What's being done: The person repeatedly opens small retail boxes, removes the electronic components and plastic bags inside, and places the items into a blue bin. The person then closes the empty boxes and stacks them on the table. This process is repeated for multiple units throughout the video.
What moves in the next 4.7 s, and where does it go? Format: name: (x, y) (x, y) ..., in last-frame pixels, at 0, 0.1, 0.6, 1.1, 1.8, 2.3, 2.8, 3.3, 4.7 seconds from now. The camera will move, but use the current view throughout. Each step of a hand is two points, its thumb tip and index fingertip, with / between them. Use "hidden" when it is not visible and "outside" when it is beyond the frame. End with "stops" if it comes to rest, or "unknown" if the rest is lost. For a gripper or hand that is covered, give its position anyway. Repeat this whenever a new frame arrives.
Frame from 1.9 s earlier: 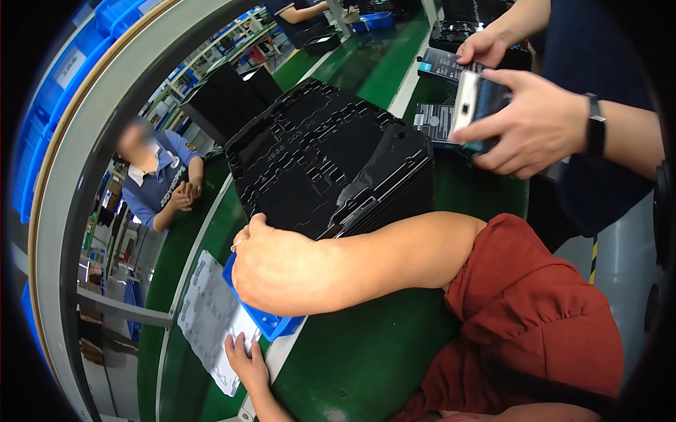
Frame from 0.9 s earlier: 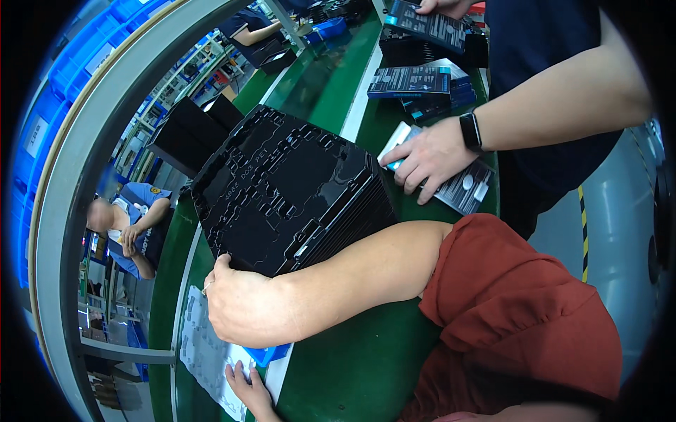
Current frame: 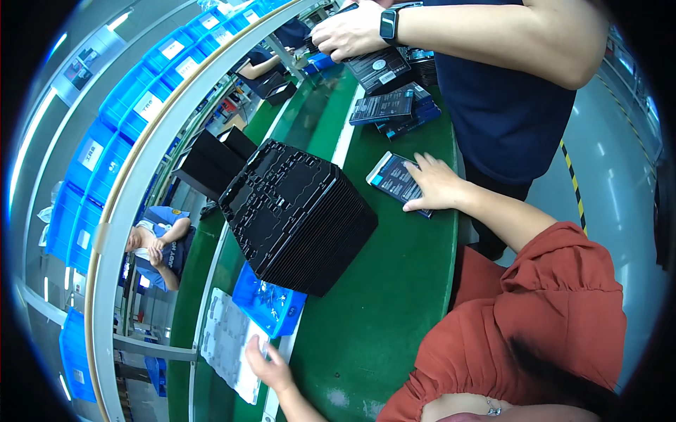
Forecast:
dark retail box with teal corner: (399, 180) (400, 184) (420, 268) (326, 324) (357, 363) (368, 369) (378, 382) (376, 389) (328, 400)
black plastic insert tray: hidden hidden hidden hidden hidden hidden hidden (395, 347) (372, 330)
shiny anti-static bag: hidden hidden hidden hidden hidden hidden hidden (389, 358) (372, 334)
left hand: (266, 346)/(254, 337) (292, 336)/(286, 327) (419, 312)/(401, 293) (337, 338)/(321, 323) (344, 357)/(351, 344) (361, 364)/(367, 353) (370, 366)/(372, 359) (356, 374)/(358, 372) (389, 367)/(376, 358)
right hand: (408, 202)/(408, 161) (414, 213)/(415, 172) (456, 293)/(432, 254) (393, 342)/(364, 324) (385, 333)/(368, 336) (403, 345)/(382, 354) (412, 360)/(390, 365) (408, 331)/(401, 323) (363, 313)/(362, 309)

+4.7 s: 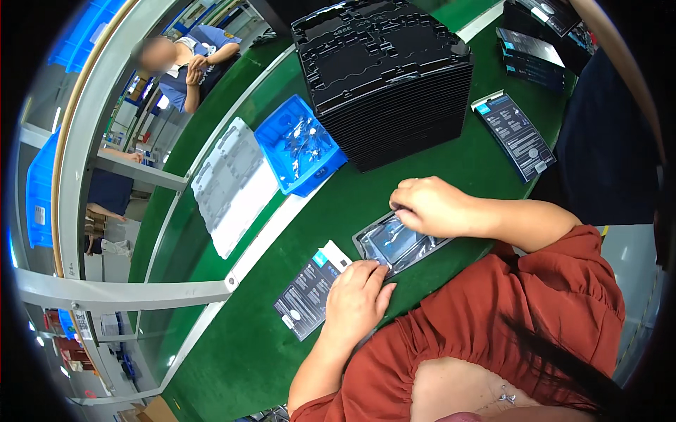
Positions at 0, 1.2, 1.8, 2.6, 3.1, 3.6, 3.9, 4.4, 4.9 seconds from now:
shiny anti-static bag: (396, 242) (381, 302) (385, 310) (334, 301) (359, 296) (363, 296) (366, 299) (375, 306) (398, 289)
left hand: (390, 286)/(384, 269) (375, 278)/(372, 280) (372, 284)/(368, 286) (310, 266)/(319, 270) (340, 271)/(344, 268) (340, 269)/(347, 267) (342, 269)/(352, 269) (360, 272)/(367, 275) (391, 297)/(385, 254)
right hand: (401, 213)/(401, 208) (385, 277)/(381, 271) (381, 284)/(388, 277) (407, 339)/(423, 320) (369, 282)/(364, 281) (377, 287)/(373, 287) (374, 293)/(369, 288) (399, 294)/(395, 289) (425, 247)/(414, 245)

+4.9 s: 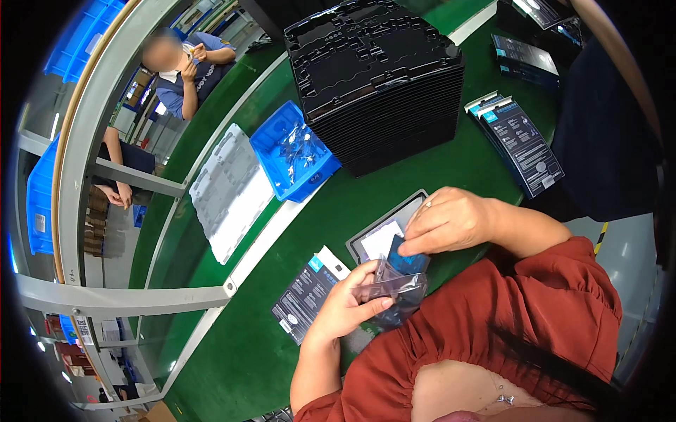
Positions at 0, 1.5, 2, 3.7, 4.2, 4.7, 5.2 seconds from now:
dark retail box with teal corner: (523, 147) (512, 130) (406, 222) (361, 327) (304, 321) (288, 308) (286, 302)
black plastic insert tray: hidden hidden hidden (411, 303) (374, 267) (366, 261) (368, 265)
shiny anti-static bag: (393, 293) (289, 226) stops
blue L-shaped circuit board: (407, 255) (444, 168) stops
left hand: (386, 301)/(380, 259) (338, 278)/(316, 244) (405, 287)/(397, 248) (355, 304)/(358, 296) (289, 304)/(288, 298) (269, 291)/(262, 278) (311, 325)/(278, 269)
right hand: (418, 251)/(407, 250) (510, 167)/(524, 122) (423, 272)/(410, 210) (442, 305)/(440, 289) (405, 225)/(388, 222) (393, 271)/(365, 235) (402, 272)/(359, 247)

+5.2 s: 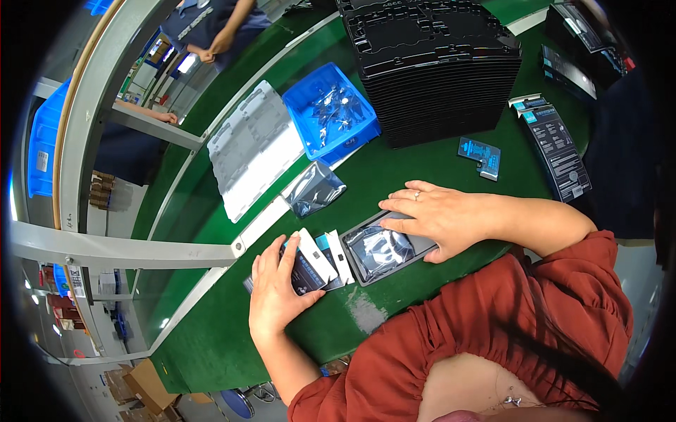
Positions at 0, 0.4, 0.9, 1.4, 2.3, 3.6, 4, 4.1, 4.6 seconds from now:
dark retail box with teal corner: (333, 260) (291, 250) (295, 254) stops
dark retail box with teal corner: (299, 270) (273, 267) (262, 287) stops
black plastic insert tray: (401, 238) (401, 238) (401, 238) (401, 238) (401, 238) (426, 253) (460, 266) (460, 266) hidden
black plastic insert tray: (391, 242) (390, 221) (394, 219) (396, 226) (370, 202) (357, 221) (421, 237) (434, 244) (443, 251)
shiny anti-static bag: (381, 247) (381, 225) (388, 224) (389, 231) (359, 215) (349, 235) (407, 250) (421, 253) (431, 256)
left hand: (319, 298)/(295, 234) (295, 285)/(260, 237) (387, 250)/(355, 199) (390, 263)/(356, 207) (371, 250)/(324, 195) (366, 263)/(318, 215) (401, 283)/(392, 218) (405, 287)/(416, 225) (412, 285)/(435, 228)
right hand: (424, 254)/(385, 221) (428, 233)/(390, 201) (430, 229)/(391, 200) (430, 242)/(390, 204) (424, 180)/(410, 133) (426, 256)/(425, 244) (474, 232)/(480, 217) (487, 220)/(487, 202) (476, 245)/(465, 215)

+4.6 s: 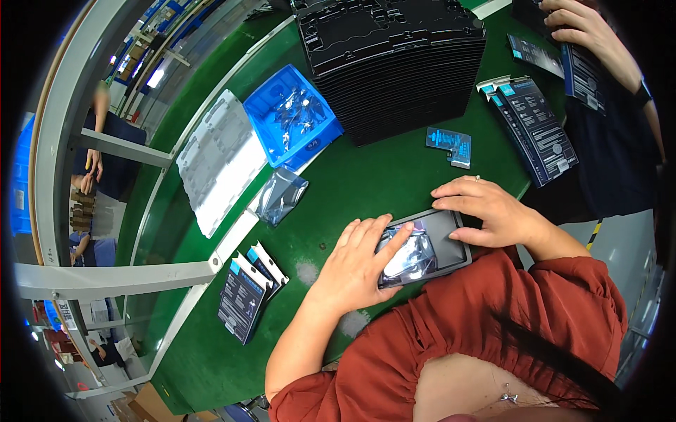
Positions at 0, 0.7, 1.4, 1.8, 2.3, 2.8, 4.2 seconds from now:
black plastic insert tray: (420, 247) (350, 214) (341, 216) (334, 222) (342, 222) stops
shiny anti-static bag: (408, 253) (346, 224) (341, 226) (330, 233) (332, 233) (310, 239) (329, 281)
left hand: (393, 283)/(409, 224) (358, 262)/(318, 201) (354, 259)/(318, 206) (312, 234)/(293, 206) (353, 259)/(363, 259) (297, 242)/(309, 231) (310, 249)/(320, 255)
right hand: (455, 237)/(439, 208) (396, 229)/(378, 200) (388, 225)/(377, 206) (355, 244)/(338, 217) (347, 232)/(344, 223) (355, 277)/(349, 272) (423, 345)/(431, 336)

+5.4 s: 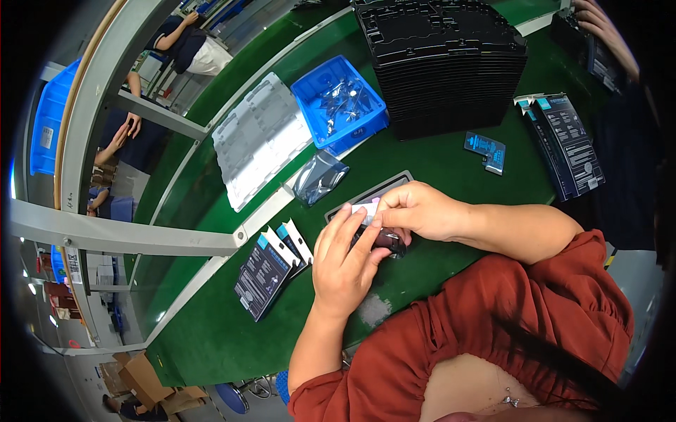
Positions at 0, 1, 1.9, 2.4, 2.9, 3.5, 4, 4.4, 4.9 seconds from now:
dark retail box with teal corner: hidden (575, 142) (575, 142) (569, 130) (440, 174) (400, 268) (401, 305) (358, 309) (343, 302)
black plastic insert tray with bagged component: hidden hidden hidden hidden hidden hidden hidden (439, 264) (416, 240)
shiny anti-static bag: (384, 241) (393, 248) (251, 256) (255, 265) stops
left hand: (382, 247)/(376, 222) (382, 254)/(383, 247) (223, 273)/(224, 264) (203, 273)/(195, 259) (423, 255)/(415, 205) (363, 253)/(372, 233) (395, 272)/(405, 261) (344, 283)/(352, 273) (319, 283)/(325, 272)
right hand: (375, 216)/(383, 231) (388, 246)/(394, 241) (495, 149)/(503, 119) (567, 173)/(582, 130) (449, 248)/(459, 180) (440, 248)/(431, 238) (460, 304)/(446, 295) (486, 280)/(488, 241) (467, 244)/(419, 210)

